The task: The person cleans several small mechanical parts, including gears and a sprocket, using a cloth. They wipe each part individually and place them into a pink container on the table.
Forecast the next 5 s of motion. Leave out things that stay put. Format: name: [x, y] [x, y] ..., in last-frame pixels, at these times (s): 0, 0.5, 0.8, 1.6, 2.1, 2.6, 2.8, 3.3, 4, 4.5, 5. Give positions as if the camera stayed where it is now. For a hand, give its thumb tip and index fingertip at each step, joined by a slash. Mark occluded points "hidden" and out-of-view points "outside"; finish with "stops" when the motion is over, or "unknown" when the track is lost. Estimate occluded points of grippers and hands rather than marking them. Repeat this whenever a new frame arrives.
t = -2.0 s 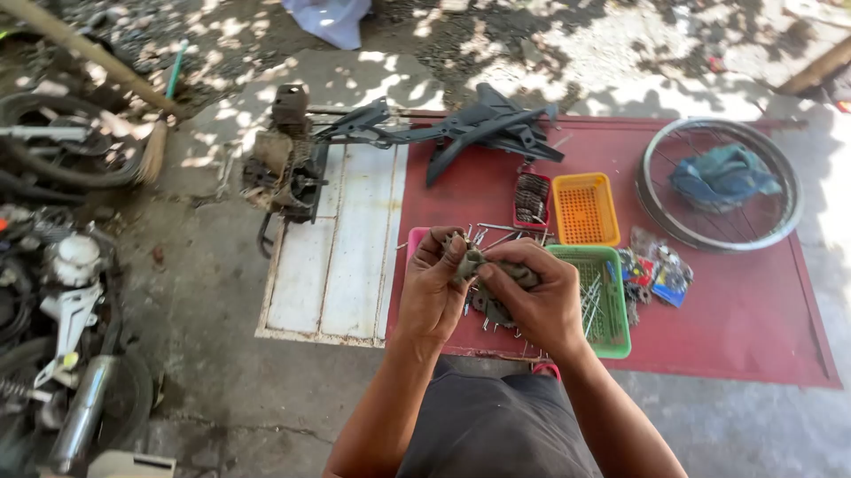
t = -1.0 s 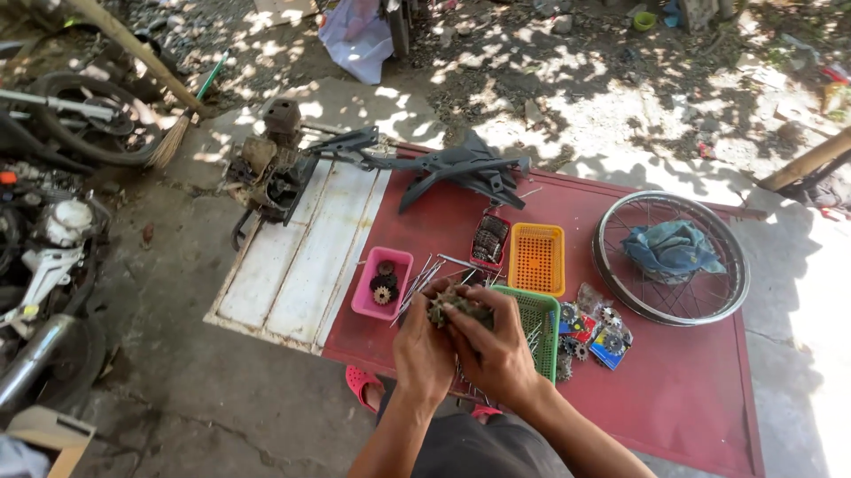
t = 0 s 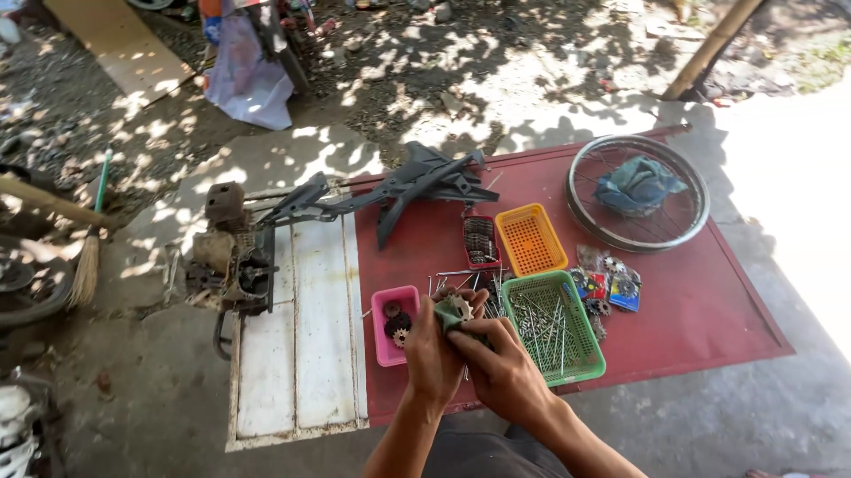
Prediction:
grey-green cleaning cloth: [449, 319] [455, 339] [512, 357] [507, 365] [475, 379] [440, 374] [436, 368] [480, 346] [485, 341] [497, 328] [493, 270]
small metal sprocket: [456, 309] hidden hidden hidden [448, 374] [417, 365] [411, 343] stops
larger rusty sprocket: hidden hidden hidden hidden [466, 317] [466, 317] [466, 317] [466, 317] [463, 327] [464, 299] [489, 295]
left hand: [424, 299]/[461, 292] [438, 320]/[468, 306] [465, 320]/[493, 281] [465, 340]/[490, 323] [463, 384]/[459, 374] [425, 376]/[419, 368] [415, 369]/[405, 369] [463, 332]/[463, 321] [463, 333]/[455, 328] [461, 296]/[457, 301] [469, 277]/[491, 267]
right hand: [468, 355]/[450, 337] [476, 371]/[464, 354] [529, 374]/[518, 366] [510, 371]/[504, 350] [470, 379]/[469, 368] [439, 368]/[440, 357] [438, 355]/[438, 345] [483, 336]/[482, 326] [485, 332]/[483, 323] [502, 317]/[497, 305] [500, 276]/[497, 261]

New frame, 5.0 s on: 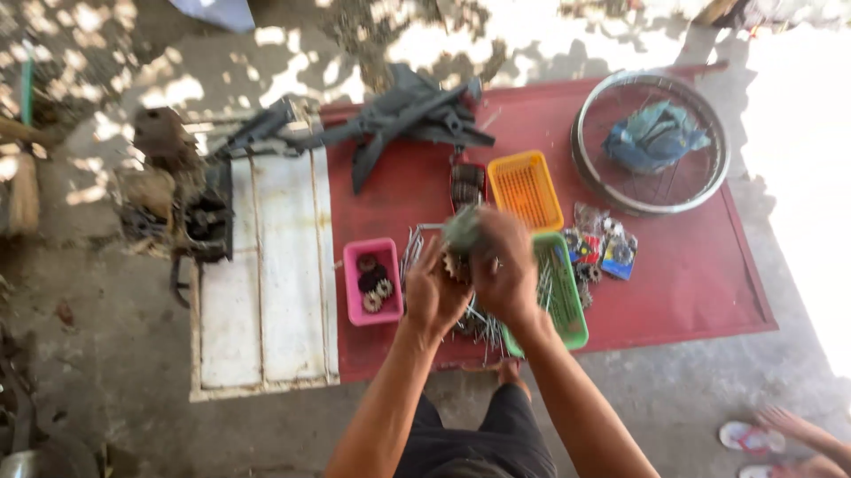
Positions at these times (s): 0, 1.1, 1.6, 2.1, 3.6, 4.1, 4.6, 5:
grey-green cleaning cloth: [463, 231] [459, 296] [448, 272] [414, 310] [461, 252] [424, 260] [421, 292] [486, 286]
larger rusty sprocket: [455, 263] [481, 291] [455, 289] [424, 287] [491, 294] [451, 291] [407, 287] [479, 305]
left hand: [435, 232]/[463, 221] [417, 293]/[471, 256] [416, 259]/[466, 257] [371, 255]/[436, 242] [423, 269]/[464, 237] [390, 259]/[439, 239] [353, 255]/[412, 232] [457, 278]/[453, 243]
right hand: [472, 238]/[469, 220] [481, 320]/[457, 292] [464, 278]/[447, 252] [443, 338]/[419, 307] [474, 247]/[470, 240] [433, 272]/[430, 265] [433, 305]/[430, 297] [502, 285]/[494, 274]

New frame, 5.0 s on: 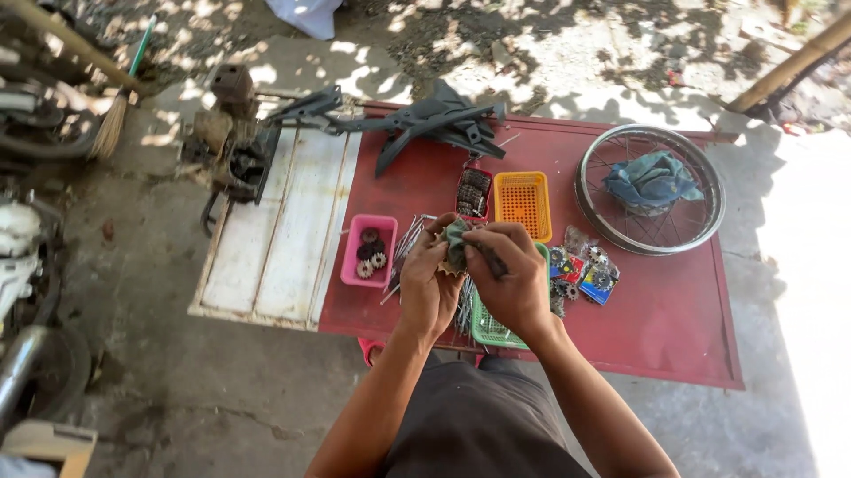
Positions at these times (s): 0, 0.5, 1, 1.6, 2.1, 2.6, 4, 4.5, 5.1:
grey-green cleaning cloth: [457, 243] [495, 252] [455, 251] [457, 270] [491, 259] [515, 275] [458, 281] [532, 235] [484, 246]
larger rusty sprocket: [448, 255] [475, 269] [424, 266] [414, 274] [468, 278] [477, 284] hidden [482, 265] [442, 263]
left hand: [442, 244]/[448, 219] [489, 274]/[492, 249] [445, 290]/[454, 254] [416, 297]/[438, 257] [468, 288]/[481, 250] [478, 283]/[478, 253] [447, 242]/[463, 229] [442, 246]/[485, 231] [436, 250]/[446, 232]
right hand: [471, 247]/[466, 234] [487, 260]/[484, 235] [451, 260]/[443, 237] [452, 268]/[448, 247] [489, 271]/[480, 248] [514, 289]/[498, 260] [452, 282]/[451, 269] [524, 241]/[519, 226] [495, 244]/[484, 232]

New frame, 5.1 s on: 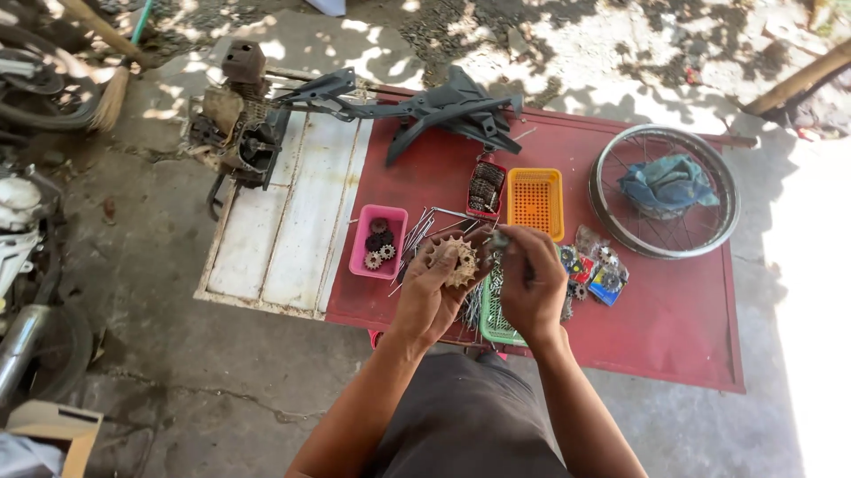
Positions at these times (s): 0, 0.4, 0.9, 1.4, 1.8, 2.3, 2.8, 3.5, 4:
grey-green cleaning cloth: [500, 246] [481, 281] [488, 258] [514, 259] [499, 256] [481, 259] [510, 267] [520, 245] [465, 225]
larger rusty sprocket: [455, 262] [429, 261] [447, 279] hidden hidden hidden hidden [503, 256] hidden
left hand: [450, 249]/[458, 230] [436, 247]/[440, 234] [477, 290]/[475, 260] [477, 241]/[486, 255] [475, 239]/[453, 261] [371, 202]/[370, 194] [472, 272]/[476, 263] [521, 225]/[515, 224] [413, 237]/[409, 241]
right hand: [511, 244]/[500, 232] [488, 256]/[482, 262] [494, 287]/[519, 225] [561, 257]/[554, 244] [538, 252]/[538, 251] [525, 238]/[531, 199] [532, 225]/[537, 190] [508, 264]/[505, 237] [490, 238]/[484, 221]

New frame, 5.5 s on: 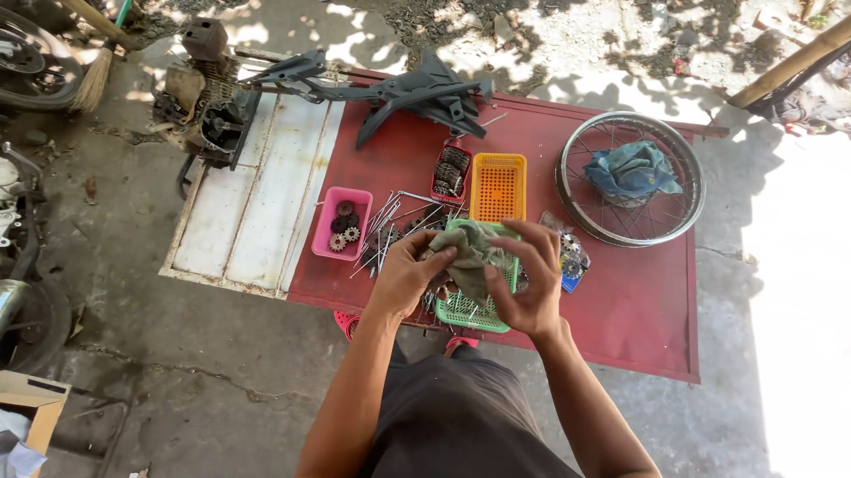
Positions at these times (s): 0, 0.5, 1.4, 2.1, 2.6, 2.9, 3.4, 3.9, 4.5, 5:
grey-green cleaning cloth: [472, 254] [430, 251] [417, 241] [481, 238] [433, 232] [382, 238] [400, 245] [451, 255] [429, 253] [388, 238]
larger rusty sprocket: hidden hidden hidden [442, 251] [382, 225] [357, 216] [350, 214] [407, 230] [387, 228] [358, 219]
left hand: [452, 251]/[454, 241] [413, 245]/[419, 232] [403, 241]/[408, 222] [447, 256]/[457, 229] [383, 212]/[382, 195] [370, 208]/[372, 189] [362, 207]/[367, 191] [416, 217]/[414, 207] [393, 214]/[387, 201] [372, 217]/[370, 198]
right hand: [490, 266]/[488, 235] [429, 265]/[421, 246] [421, 245]/[428, 232] [465, 234]/[457, 235] [430, 230]/[421, 211] [388, 225]/[374, 209] [406, 232]/[395, 223] [445, 248]/[443, 245] [413, 241]/[416, 231] [385, 231]/[390, 230]

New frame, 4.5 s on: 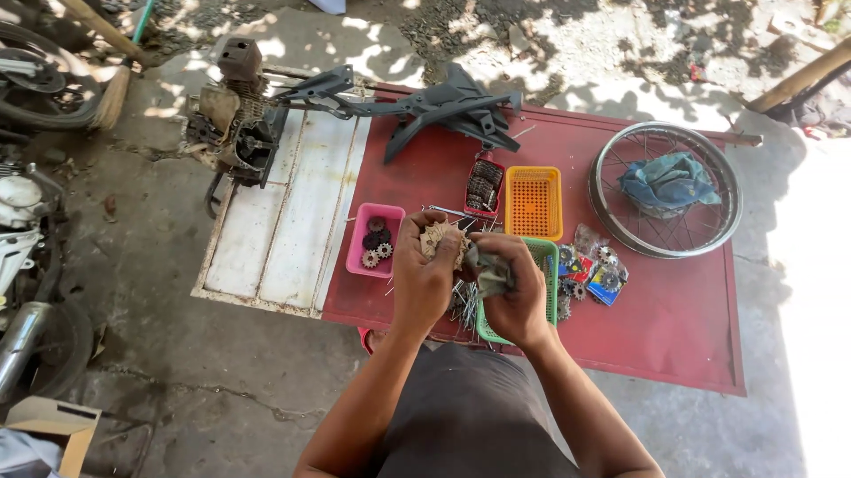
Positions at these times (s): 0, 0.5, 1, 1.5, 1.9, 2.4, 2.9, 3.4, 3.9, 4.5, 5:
grey-green cleaning cloth: [489, 270] [447, 255] [464, 265] [492, 302] [505, 268] [449, 279] [486, 279] [540, 280] [513, 269] [409, 248] [436, 255]
larger rusty sprocket: [443, 244] [410, 235] [421, 237] [458, 285] [443, 257] [417, 248] [429, 241] [487, 266] [456, 229] [422, 217] [433, 225]
left hand: [449, 229]/[441, 216] [426, 233]/[421, 213] [437, 235]/[427, 213] [472, 280]/[467, 263] [440, 240]/[447, 232] [419, 228]/[431, 223] [435, 220]/[438, 216] [482, 238]/[474, 240] [425, 215]/[433, 222] [383, 213]/[417, 194] [433, 235]/[430, 202]
right hand: [470, 258]/[476, 247] [442, 248]/[449, 247] [455, 260]/[460, 263] [512, 307]/[491, 284] [510, 259]/[499, 249] [446, 271]/[452, 259] [478, 269]/[486, 262] [528, 274]/[531, 266] [507, 257]/[509, 251] [413, 253]/[400, 236] [431, 286]/[424, 242]

